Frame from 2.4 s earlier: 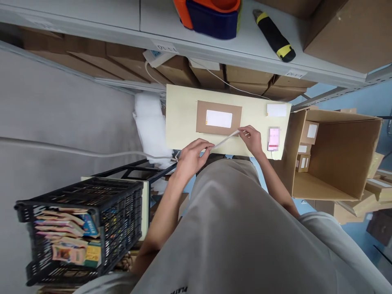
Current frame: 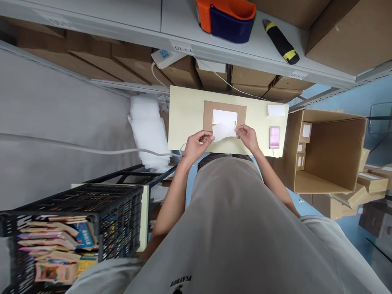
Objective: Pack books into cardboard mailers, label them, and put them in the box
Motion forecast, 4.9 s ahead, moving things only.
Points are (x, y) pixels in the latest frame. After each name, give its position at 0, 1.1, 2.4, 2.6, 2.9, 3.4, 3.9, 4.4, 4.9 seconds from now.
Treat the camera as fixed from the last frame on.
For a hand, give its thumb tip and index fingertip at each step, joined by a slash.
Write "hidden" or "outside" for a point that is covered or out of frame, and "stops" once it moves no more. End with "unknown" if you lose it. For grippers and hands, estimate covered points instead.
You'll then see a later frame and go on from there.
white shipping label: (224, 131) (226, 118) stops
left hand: (214, 137)/(213, 137) (215, 117)/(213, 118) (214, 118)/(214, 118) (214, 118)/(214, 118) (214, 118)/(214, 119) (220, 118)/(213, 119) (219, 115)/(220, 111) (225, 123)/(219, 111) (226, 130)/(221, 117)
right hand: (233, 128)/(235, 132) (238, 119)/(238, 121) (238, 120)/(236, 122) (238, 120)/(236, 122) (234, 122)/(236, 123) (234, 116)/(237, 122) (232, 115)/(233, 117) (227, 122)/(228, 112) (230, 130)/(228, 121)

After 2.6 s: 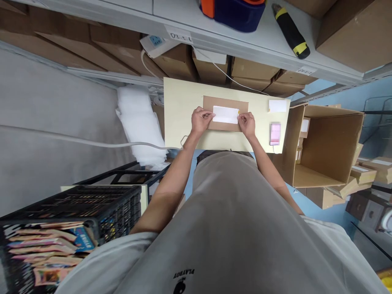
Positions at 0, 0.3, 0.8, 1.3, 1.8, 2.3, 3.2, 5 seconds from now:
white shipping label: (225, 115) (225, 115) (225, 115) (227, 115) (226, 115) (226, 115) (232, 129) (286, 148)
brown cardboard mailer: (225, 114) (225, 114) (225, 114) (225, 114) (225, 114) (225, 114) (232, 129) (288, 144)
left hand: (214, 115)/(214, 115) (214, 115)/(214, 116) (220, 115)/(212, 116) (220, 111)/(220, 108) (226, 120)/(219, 107) (227, 127)/(221, 113) (211, 127)/(210, 124) unknown
right hand: (239, 117)/(237, 119) (235, 119)/(237, 119) (235, 112)/(238, 119) (233, 111)/(233, 113) (227, 119)/(228, 108) (231, 128)/(229, 117) (252, 128)/(252, 125) (289, 159)/(298, 145)

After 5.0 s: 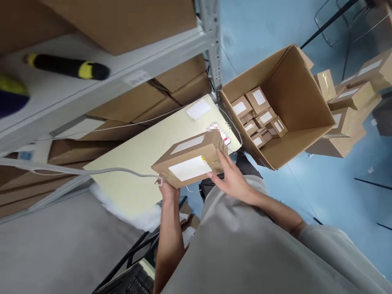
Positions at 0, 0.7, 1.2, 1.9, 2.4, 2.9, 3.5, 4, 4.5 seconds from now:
white shipping label: (190, 168) (281, 133) (273, 130) (263, 124) (250, 122) (253, 119) (253, 119) (253, 119) hidden
brown cardboard mailer: (190, 162) (282, 133) (273, 132) (264, 126) (251, 121) (254, 119) (254, 119) (254, 119) hidden
right hand: (209, 173)/(216, 146) (292, 140)/(293, 142) (281, 133)/(283, 131) (272, 123)/(272, 123) (262, 120)/(260, 118) unknown

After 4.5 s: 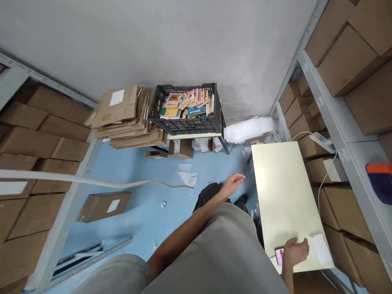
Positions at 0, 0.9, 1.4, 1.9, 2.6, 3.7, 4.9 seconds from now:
green and yellow book: (170, 113) (170, 113) (168, 112) (153, 101) (171, 104) (281, 183) (298, 168)
left hand: (245, 178)/(245, 178) (167, 112)/(165, 111) (165, 105)/(162, 108) (142, 94)/(140, 96) (152, 85)/(159, 89) (281, 173)/(277, 178) (297, 150)/(293, 158)
right hand: (294, 236)/(304, 229) (196, 112)/(199, 111) unknown

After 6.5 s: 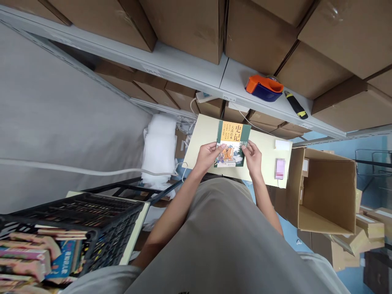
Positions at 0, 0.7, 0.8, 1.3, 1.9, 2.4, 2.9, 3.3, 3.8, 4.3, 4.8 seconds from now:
green and yellow book: (232, 145) (229, 147) (227, 148) (214, 146) (205, 148) (203, 150) (198, 151) (196, 141) (206, 140) (216, 143) (198, 136)
left hand: (228, 145)/(226, 149) (220, 146)/(224, 144) (215, 146)/(222, 146) (211, 163)/(217, 154) (189, 151)/(195, 149) (184, 151)/(188, 148) (183, 151)/(189, 150) (176, 139)/(181, 149) (194, 153)/(203, 146) (205, 159)/(213, 153) (201, 131)/(210, 138)
right hand: (243, 145)/(242, 141) (235, 148)/(234, 146) (232, 148)/(233, 146) (211, 152)/(216, 151) (209, 155)/(212, 150) (210, 157)/(211, 144) (211, 156)/(213, 152) (210, 147)/(211, 155) (211, 144)/(213, 140) (203, 151)/(210, 154) (194, 151)/(195, 147)

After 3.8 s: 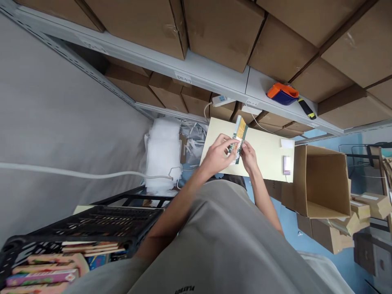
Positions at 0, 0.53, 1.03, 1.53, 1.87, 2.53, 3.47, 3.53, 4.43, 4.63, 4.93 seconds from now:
green and yellow book: (239, 139) (247, 141) (233, 135) (222, 138) (231, 143) (233, 146) (226, 143) (227, 140) (221, 136) stops
left hand: (234, 151)/(241, 144) (241, 155)/(248, 149) (233, 131)/(237, 137) (227, 135)/(233, 143) (224, 147)/(221, 144) (218, 145)/(221, 139) (219, 140)/(218, 139) (220, 143)/(217, 137) (195, 152)/(197, 150) (181, 158)/(183, 157) (177, 160)/(177, 159)
right hand: (241, 142)/(238, 140) (233, 149)/(236, 152) (237, 148)/(233, 145) (228, 151)/(225, 148) (241, 143)/(242, 142) (247, 147)/(245, 146) (237, 142)/(236, 143) (235, 142)/(235, 141) (207, 143)/(206, 143) (188, 148)/(187, 148) (179, 159)/(179, 159)

